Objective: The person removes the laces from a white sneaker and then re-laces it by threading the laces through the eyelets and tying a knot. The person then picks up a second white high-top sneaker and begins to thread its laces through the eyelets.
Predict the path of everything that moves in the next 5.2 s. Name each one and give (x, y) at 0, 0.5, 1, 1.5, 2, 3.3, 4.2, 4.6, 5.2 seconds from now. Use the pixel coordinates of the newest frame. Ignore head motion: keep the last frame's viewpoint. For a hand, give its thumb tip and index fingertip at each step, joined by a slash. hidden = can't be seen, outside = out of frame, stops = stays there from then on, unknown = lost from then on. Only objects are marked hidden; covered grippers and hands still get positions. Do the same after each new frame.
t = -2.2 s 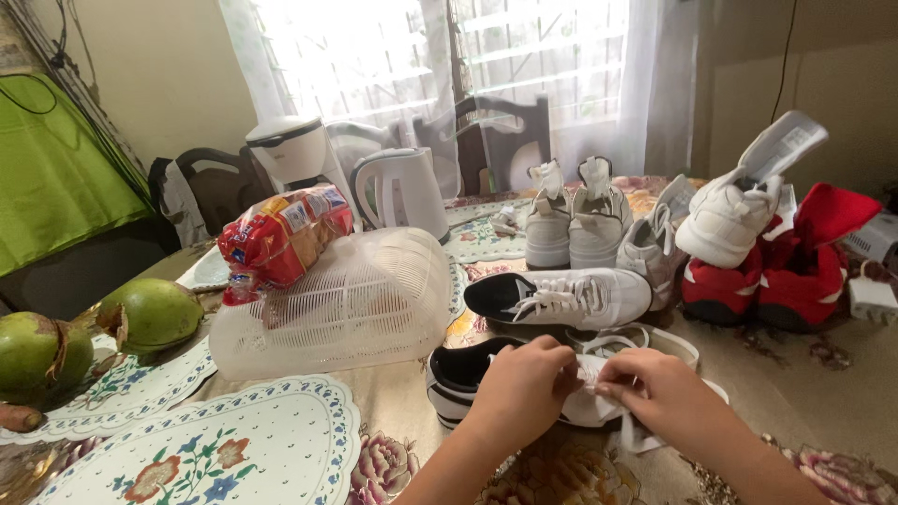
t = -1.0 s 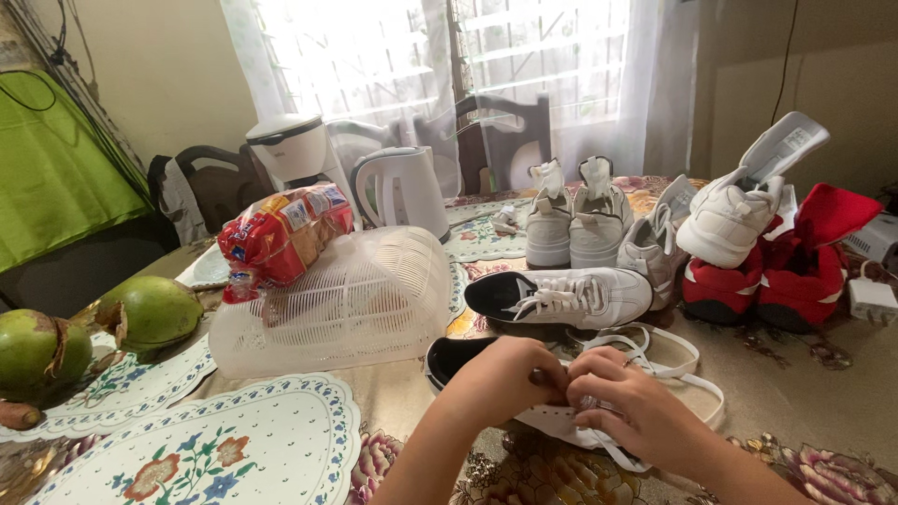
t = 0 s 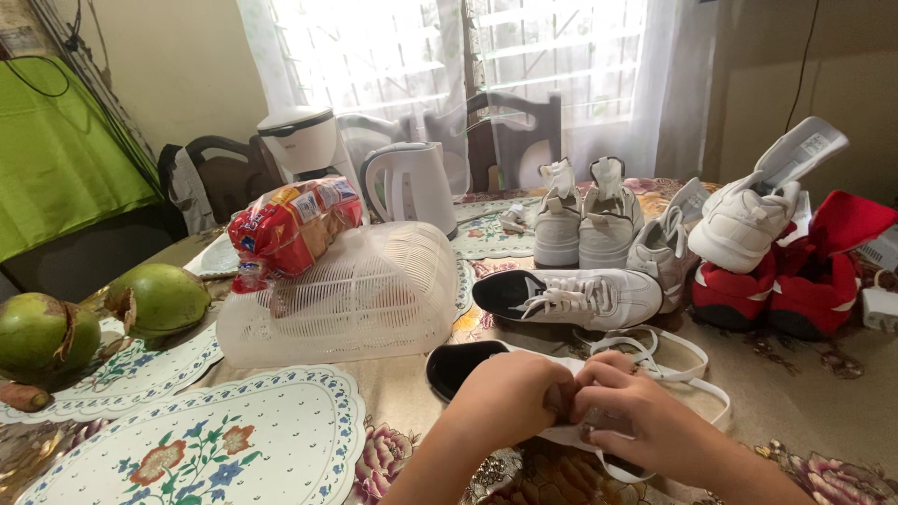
white sneaker with black stripe: (544, 398) (511, 407) (519, 407) (534, 403) (545, 410) (559, 408) (556, 419) (556, 423) (557, 429)
white shoelace: (665, 373) (663, 374) (665, 373) (672, 371) (678, 374) (684, 376) stops
left hand: (558, 414)/(562, 410) (577, 405)/(583, 377) (565, 394)/(586, 391) (574, 396)/(579, 390) (578, 404)/(586, 393) (576, 413)/(565, 410) (576, 414)/(580, 409) (576, 404)/(582, 394) (559, 401)/(581, 404)
right hand: (594, 447)/(580, 421) (599, 428)/(588, 417) (613, 420)/(596, 402) (607, 405)/(591, 378) (601, 415)/(611, 403) (588, 418)/(613, 369) (595, 411)/(604, 376) (598, 404)/(593, 378) (595, 400)/(589, 368)

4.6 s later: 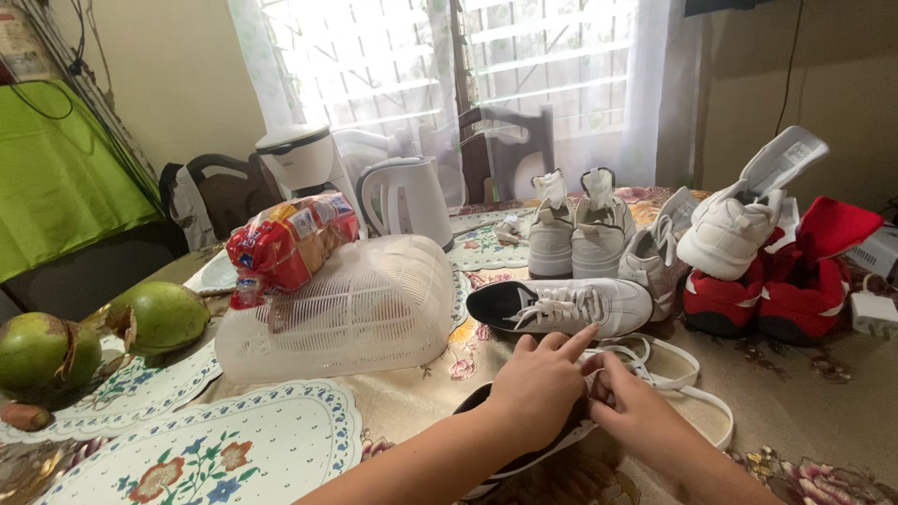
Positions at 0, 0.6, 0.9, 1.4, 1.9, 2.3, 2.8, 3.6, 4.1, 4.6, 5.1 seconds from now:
white sneaker with black stripe: (540, 424) (540, 429) (540, 433) (532, 456) (528, 456) (545, 403) (552, 394) (541, 415) (524, 417) stops
white shoelace: (665, 379) (666, 380) (670, 382) (654, 370) (642, 371) (636, 363) (605, 359) (704, 387) (686, 376) (674, 352) (626, 390)
left hand: (565, 405)/(571, 395) (547, 403)/(569, 405) (572, 407)/(579, 400) (548, 437)/(567, 437) (556, 454)/(563, 443) (582, 395)/(585, 393) (464, 253)/(470, 251) (598, 389)/(587, 382) (648, 397)/(656, 407) (524, 372)/(506, 392) (628, 367)/(609, 352)
right hand: (587, 405)/(581, 379) (583, 401)/(576, 369) (584, 396)/(579, 380) (583, 475)/(565, 406) (567, 492)/(543, 415) (583, 438)/(585, 379) (566, 452)/(616, 409) (728, 301)/(740, 297) (696, 315)/(681, 315) (784, 308)/(769, 286) (646, 337)/(609, 310)

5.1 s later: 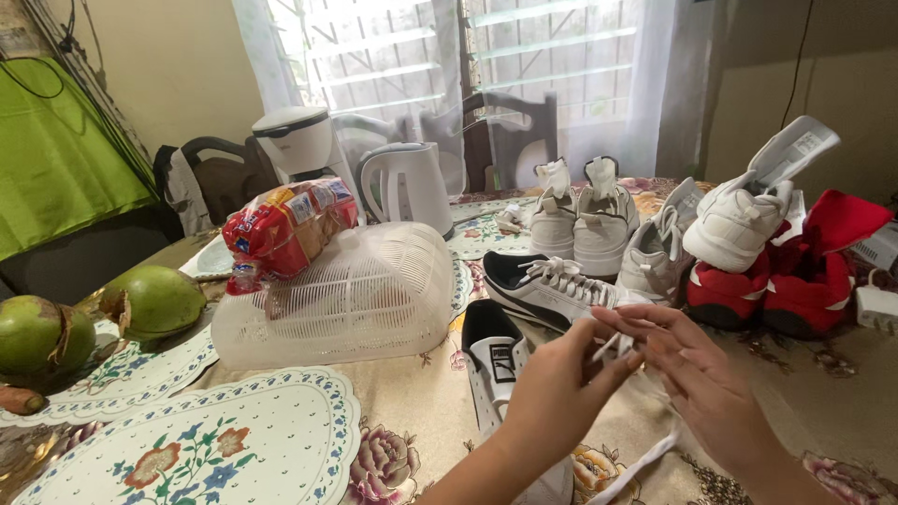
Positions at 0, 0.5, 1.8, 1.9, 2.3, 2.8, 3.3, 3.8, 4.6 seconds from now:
white sneaker with black stripe: (505, 400) (505, 400) (528, 424) (547, 403) (562, 390) (566, 391) (573, 394) stops
white shoelace: (631, 386) (701, 413) (561, 445) (567, 446) (587, 432) (587, 430) (598, 429) (589, 429) (584, 426)
left hand: (635, 363)/(615, 347) outside (556, 354)/(538, 347) (559, 337)/(539, 336) (566, 395)/(563, 391) (574, 399)/(568, 387) (590, 411)/(581, 395) (578, 408)/(586, 396) (576, 408)/(584, 395)
right hand: (653, 333)/(616, 305) (738, 307)/(735, 294) (597, 404)/(577, 412) (592, 414)/(572, 410) (596, 403)/(592, 392) (605, 398)/(598, 384) (601, 402)/(609, 395) (592, 411)/(609, 417) (600, 410)/(614, 416)

